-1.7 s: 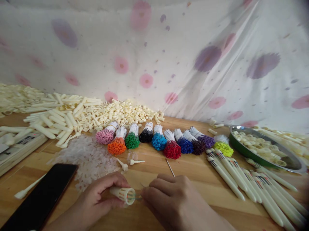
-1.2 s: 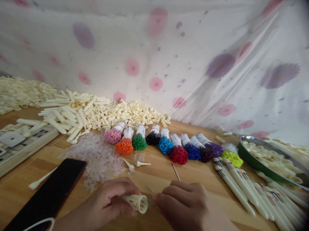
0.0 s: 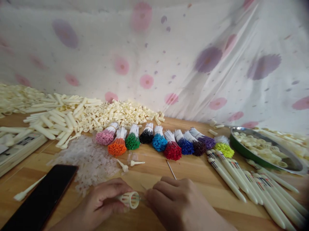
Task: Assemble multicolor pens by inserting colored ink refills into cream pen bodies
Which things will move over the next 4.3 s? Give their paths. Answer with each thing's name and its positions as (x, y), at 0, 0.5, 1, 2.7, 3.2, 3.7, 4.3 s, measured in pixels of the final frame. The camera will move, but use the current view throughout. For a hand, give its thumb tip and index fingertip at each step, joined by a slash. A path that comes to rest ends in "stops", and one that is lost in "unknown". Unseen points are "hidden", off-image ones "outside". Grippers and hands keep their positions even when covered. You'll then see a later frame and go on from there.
cream pen body: (128, 199) (129, 197) (130, 194) (103, 168) (116, 162) (126, 156) (119, 167)
teal tweezers: (142, 198) (143, 195) (144, 192) hidden hidden hidden (161, 174)
left hand: (127, 204)/(134, 199) (126, 204)/(135, 196) (128, 199)/(137, 195) (111, 171)/(107, 172) (129, 151)/(123, 152) (134, 142)/(131, 147) (121, 168)/(121, 166)
right hand: (154, 194)/(153, 212) (155, 196)/(153, 212) (154, 192)/(155, 209) (139, 138)/(139, 146) unknown

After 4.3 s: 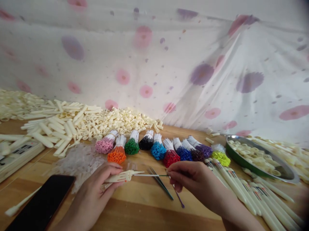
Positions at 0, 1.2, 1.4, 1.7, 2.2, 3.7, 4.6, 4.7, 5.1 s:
cream pen body: (119, 177) (129, 189) (129, 191) (130, 194) (126, 191) (127, 194) (117, 178) stops
teal tweezers: (162, 184) (162, 184) (161, 182) (159, 180) (157, 178) (145, 192) (154, 172) (155, 173) (157, 184)
green ink refill: (152, 175) (145, 190) (143, 193) hidden hidden hidden hidden hidden hidden
left hand: (122, 178)/(121, 176) (127, 191)/(132, 183) (127, 192)/(132, 185) (129, 197)/(134, 189) (127, 195)/(132, 185) (126, 198)/(133, 188) (121, 179)/(118, 177) stops
right hand: (168, 174)/(170, 184) (150, 188)/(152, 197) (143, 188)/(148, 187) (143, 184)/(145, 184) (161, 186)/(162, 180) (160, 189)/(159, 203) (159, 175)/(161, 178) (157, 176)/(161, 178) (155, 148)/(156, 151)

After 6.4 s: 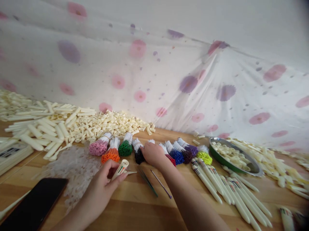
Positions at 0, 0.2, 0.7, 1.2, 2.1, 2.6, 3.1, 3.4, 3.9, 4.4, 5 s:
cream pen body: (120, 171) (128, 175) (132, 163) (125, 183) (128, 189) (128, 189) (132, 193) (131, 193) (134, 197) (126, 188) (121, 185)
teal tweezers: (148, 182) (148, 182) (148, 182) (148, 182) (148, 182) (148, 182) (148, 182) (148, 182) (148, 182) (146, 173) (154, 172)
black ink refill: hidden hidden (150, 157) (148, 187) (148, 193) (148, 193) (148, 196) (147, 192) (144, 197) (138, 188) (131, 179)
left hand: (127, 172)/(122, 171) (139, 163)/(133, 166) (140, 164)/(135, 166) (121, 183)/(127, 177) (123, 189)/(130, 183) (124, 190)/(131, 183) (128, 192)/(134, 187) (128, 192)/(134, 186) (130, 196)/(136, 191) (125, 189)/(129, 182) (123, 188)/(126, 181)
right hand: (140, 152)/(143, 148) (139, 152)/(140, 148) (160, 166)/(166, 174) (165, 191)/(172, 200) (162, 195)/(171, 207) (163, 195)/(171, 207) (160, 198)/(166, 207) (160, 197)/(163, 206) (145, 199)/(149, 205) (150, 181)/(152, 179) (161, 172)/(158, 172)

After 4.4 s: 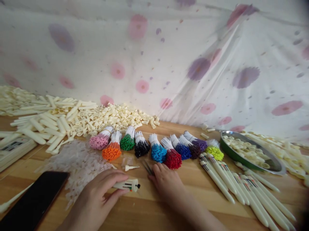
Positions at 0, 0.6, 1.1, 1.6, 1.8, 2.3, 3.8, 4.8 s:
cream pen body: (126, 185) (120, 181) (121, 182) (124, 191) (125, 193) (127, 197) (130, 199) (130, 193)
teal tweezers: (148, 168) (156, 171) (161, 167) (152, 176) (151, 181) (144, 188) stops
black ink refill: (138, 186) (132, 175) (132, 178) (136, 186) (136, 188) (138, 191) hidden hidden
left hand: (125, 186)/(129, 179) (123, 185)/(127, 177) (122, 186)/(126, 179) (126, 197)/(129, 188) (126, 198)/(128, 189) (128, 202)/(131, 193) (128, 206)/(132, 198) (126, 193)/(130, 188)
right hand: (153, 176)/(155, 175) (165, 170)/(161, 170) (163, 165)/(161, 167) (158, 178)/(148, 173) (161, 181)/(150, 177) (159, 192)/(147, 183) (157, 197)/(145, 188) (152, 190)/(143, 188)

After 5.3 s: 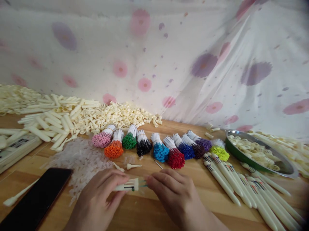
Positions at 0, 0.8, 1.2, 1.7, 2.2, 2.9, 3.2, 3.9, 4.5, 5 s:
cream pen body: (127, 185) (122, 180) (125, 178) (130, 180) (152, 167) (133, 173) (133, 176) (142, 192) stops
teal tweezers: (144, 184) (157, 189) stops
light blue ink refill: hidden hidden hidden hidden hidden (161, 171) (161, 180) (164, 192) (162, 193) (158, 192)
left hand: (121, 186)/(128, 182) (124, 180)/(121, 180) (127, 180)/(123, 179) (133, 183)/(130, 182) (165, 159)/(157, 159) (130, 177)/(133, 175) (129, 178)/(134, 174) (135, 193)/(146, 184) (136, 192)/(148, 184) (137, 190)/(147, 184)
right hand: (157, 186)/(146, 180) (171, 150)/(172, 156) (163, 144)/(166, 145) (162, 150)/(163, 146) unknown

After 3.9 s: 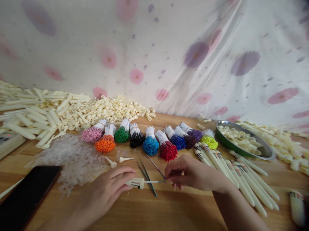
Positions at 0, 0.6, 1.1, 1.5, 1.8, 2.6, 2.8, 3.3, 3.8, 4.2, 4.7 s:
cream pen body: (134, 183) (134, 182) (135, 181) (133, 176) (132, 173) (127, 169) (127, 170) (128, 171) (129, 174) (125, 168) (124, 166)
teal tweezers: (148, 178) (148, 178) (148, 178) (148, 178) (145, 167) (145, 165) (145, 166) (144, 168) (143, 173) (150, 159) (158, 178)
light blue ink refill: (154, 182) (153, 183) (148, 182) (144, 176) (142, 172) (138, 166) (139, 168) (139, 169) hidden hidden hidden
left hand: (126, 184)/(138, 176) (128, 183)/(140, 175) (129, 182)/(139, 176) (126, 177)/(135, 170) (126, 175)/(133, 167) (123, 173)/(131, 164) (123, 173)/(131, 164) (124, 174)/(132, 164) (124, 176)/(131, 169) (121, 171)/(127, 165) (124, 170)/(123, 167)
right hand: (168, 181)/(170, 187) (165, 183)/(167, 191) (146, 177)/(151, 173) (148, 164)/(152, 166) (150, 172)/(149, 170) (156, 168)/(150, 163) (157, 170)/(148, 164) (158, 171)/(149, 168) (154, 175)/(148, 177) (155, 163)/(154, 163) (166, 148)/(169, 154)

